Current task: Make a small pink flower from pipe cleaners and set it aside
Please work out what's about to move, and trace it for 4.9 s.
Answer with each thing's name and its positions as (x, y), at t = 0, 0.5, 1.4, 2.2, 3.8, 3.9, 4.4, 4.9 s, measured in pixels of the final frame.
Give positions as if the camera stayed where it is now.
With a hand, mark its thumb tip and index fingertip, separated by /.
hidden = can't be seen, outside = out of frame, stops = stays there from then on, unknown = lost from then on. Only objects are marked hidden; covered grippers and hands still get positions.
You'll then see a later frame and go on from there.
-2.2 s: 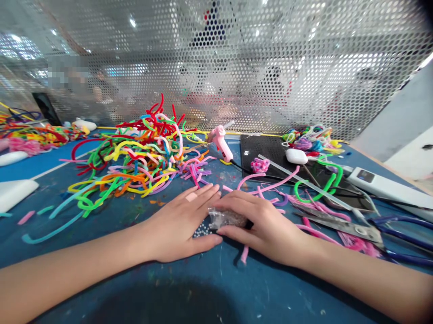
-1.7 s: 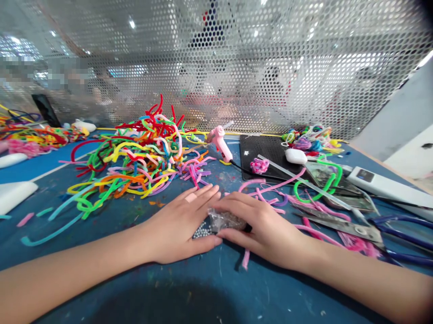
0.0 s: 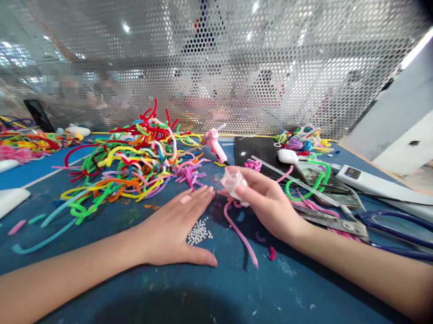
small clear plastic bag: (233, 184) (225, 215) (242, 186) (249, 190) (237, 203) (241, 251) (236, 211) (224, 214)
left hand: (216, 266)/(218, 196) (217, 262)/(219, 200) (216, 259)/(217, 198) (215, 255)/(218, 197) (210, 254)/(220, 198) stops
right hand: (231, 191)/(223, 175) (217, 225)/(209, 212) (246, 171)/(230, 173) (242, 169)/(237, 188) (221, 203)/(235, 232) (221, 237)/(240, 255) (239, 204)/(243, 215) (214, 257)/(215, 210)

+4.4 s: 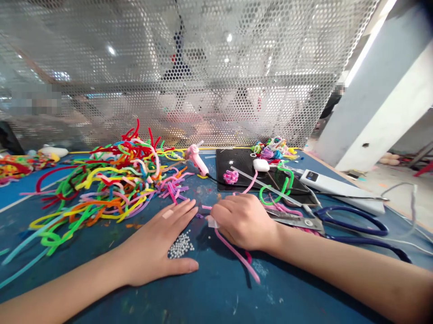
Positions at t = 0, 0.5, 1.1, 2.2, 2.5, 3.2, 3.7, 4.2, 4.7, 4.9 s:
small clear plastic bag: (212, 221) (198, 225) hidden (218, 198) stops
right hand: (214, 215)/(220, 224) (190, 267)/(191, 223) (200, 225)/(196, 201) (247, 303)/(241, 271) (246, 322)/outside (254, 254)/(262, 262) (253, 259)/(256, 271) (251, 306)/(243, 317) (248, 295)/(243, 297) outside/(228, 246)

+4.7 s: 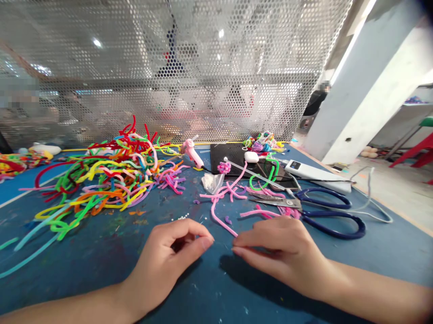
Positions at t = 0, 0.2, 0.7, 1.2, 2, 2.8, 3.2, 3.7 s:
left hand: (210, 238)/(209, 248) (216, 258)/(219, 263) (223, 320)/(228, 306) (213, 268)/(221, 275) (207, 218)/(206, 221) (215, 233)/(210, 235) (220, 250)/(212, 237) (225, 249)/(216, 238)
right hand: (237, 250)/(233, 252) (235, 280)/(221, 216) outside/(217, 311) (222, 302)/(223, 281) (228, 227)/(233, 232) (242, 264)/(236, 276) (243, 256)/(241, 270) (241, 253)/(241, 266)

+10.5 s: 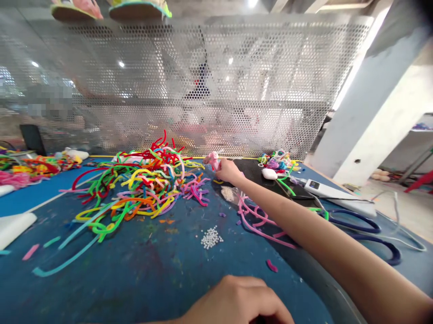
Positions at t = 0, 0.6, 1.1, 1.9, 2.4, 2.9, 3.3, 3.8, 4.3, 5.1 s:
left hand: outside (244, 253)/(236, 228) (251, 250)/(239, 222) (251, 241)/(241, 221) (246, 237)/(237, 218) (238, 225)/(227, 211) (233, 223)/(222, 209) (235, 224)/(223, 211) (236, 224)/(224, 212) (237, 223)/(227, 212)
right hand: (214, 171)/(216, 167) (269, 225)/(249, 217) (312, 254)/(312, 260) outside (303, 254)/(308, 266) (327, 192)/(343, 200) (347, 179)/(364, 190) (350, 180)/(352, 184) (350, 181)/(336, 182) (310, 211)/(313, 190)

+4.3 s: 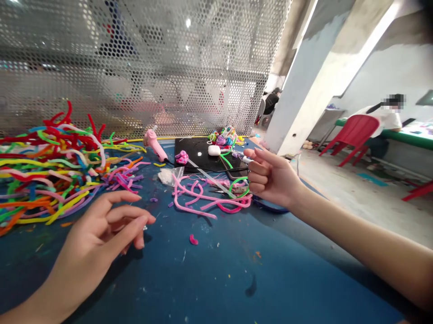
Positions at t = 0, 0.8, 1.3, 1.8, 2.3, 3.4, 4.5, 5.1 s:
single white bead: hidden hidden hidden hidden hidden hidden (159, 250) (150, 255)
left hand: (144, 213)/(136, 202) (139, 213)/(130, 203) (131, 208)/(122, 200) (135, 209)/(126, 200) (147, 214)/(133, 204) (157, 229)/(148, 212) (163, 245)/(153, 227) (151, 255)/(159, 221)
right hand: (254, 150)/(246, 153) (230, 183)/(235, 163) (154, 238)/(157, 239) (182, 202)/(189, 213) (190, 187)/(172, 214) (188, 195)/(156, 231) (172, 235)/(171, 243) (171, 255)/(155, 275)

